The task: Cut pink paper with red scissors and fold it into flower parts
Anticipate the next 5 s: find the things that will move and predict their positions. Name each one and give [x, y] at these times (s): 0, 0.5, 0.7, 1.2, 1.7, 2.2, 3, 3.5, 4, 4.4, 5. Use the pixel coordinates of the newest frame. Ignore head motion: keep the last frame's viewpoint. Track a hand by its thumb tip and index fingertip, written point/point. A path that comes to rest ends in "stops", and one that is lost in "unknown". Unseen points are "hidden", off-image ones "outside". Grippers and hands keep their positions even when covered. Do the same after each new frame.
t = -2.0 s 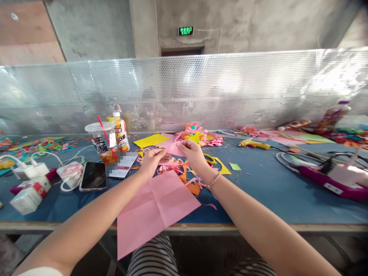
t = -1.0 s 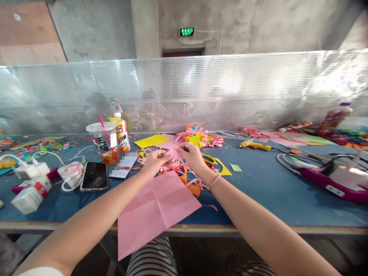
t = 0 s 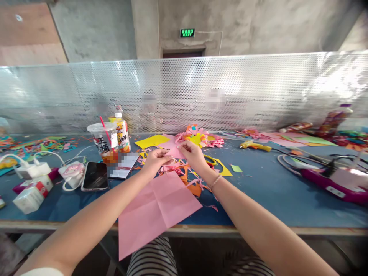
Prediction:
small pink paper square: [175, 152] [175, 152] [175, 151] [174, 148] [170, 145] [169, 150] stops
left hand: [173, 157]/[171, 153] [173, 155]/[170, 154] [171, 153]/[172, 154] [166, 149]/[167, 151] [165, 148]/[165, 150] [169, 153]/[169, 150] [168, 152]/[169, 150] stops
right hand: [179, 147]/[180, 150] [179, 149]/[178, 150] [180, 148]/[178, 148] [185, 141]/[179, 144] [177, 148]/[178, 146] [174, 153]/[176, 151] [176, 148]/[179, 149] [178, 147]/[179, 149] [179, 146]/[180, 150] [175, 148]/[176, 149] [175, 150]/[177, 151]

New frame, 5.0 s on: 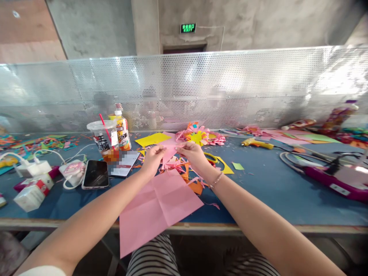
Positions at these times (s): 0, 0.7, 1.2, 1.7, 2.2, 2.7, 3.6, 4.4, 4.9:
small pink paper square: [170, 148] [170, 147] [170, 148] [170, 148] [170, 148] [170, 148] [174, 147] [181, 142] [175, 147]
left hand: [168, 149]/[168, 151] [168, 149]/[168, 149] [168, 148]/[167, 153] [169, 149]/[168, 151] [175, 155]/[174, 153] [173, 155]/[172, 155] [174, 152]/[170, 160] [161, 144]/[163, 147] [167, 151]/[169, 146]
right hand: [176, 148]/[178, 149] [175, 149]/[176, 149] [175, 149]/[179, 150] [176, 149]/[179, 151] [176, 148]/[177, 151] [176, 148]/[177, 149] [181, 145]/[182, 144] [191, 139]/[192, 140] [183, 149]/[183, 147]

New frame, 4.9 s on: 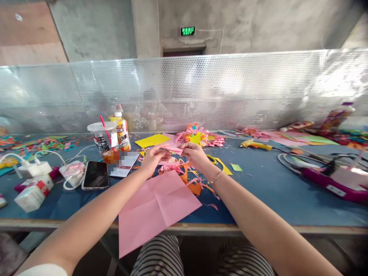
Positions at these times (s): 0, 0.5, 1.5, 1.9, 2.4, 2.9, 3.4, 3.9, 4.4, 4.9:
small pink paper square: [174, 148] [172, 147] [169, 147] [169, 147] [169, 147] [169, 148] [170, 154] [170, 155] [170, 152] [170, 151]
right hand: [182, 151]/[182, 148] [180, 148]/[180, 140] [175, 154]/[177, 152] [178, 155]/[177, 151] [178, 155]/[177, 151] [176, 154]/[177, 153] [174, 155]/[172, 151] [179, 151]/[176, 150] [175, 153]/[174, 146] [175, 152]/[175, 147]

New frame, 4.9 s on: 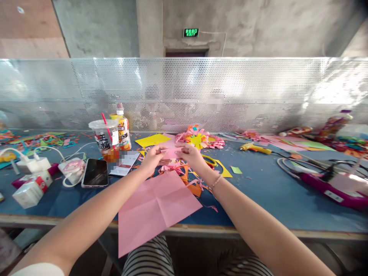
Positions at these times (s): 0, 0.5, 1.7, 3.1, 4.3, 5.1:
left hand: [168, 153]/[167, 149] [167, 153]/[166, 148] [169, 156]/[166, 150] [172, 160]/[170, 156] [170, 152]/[170, 152] [168, 151]/[166, 149]

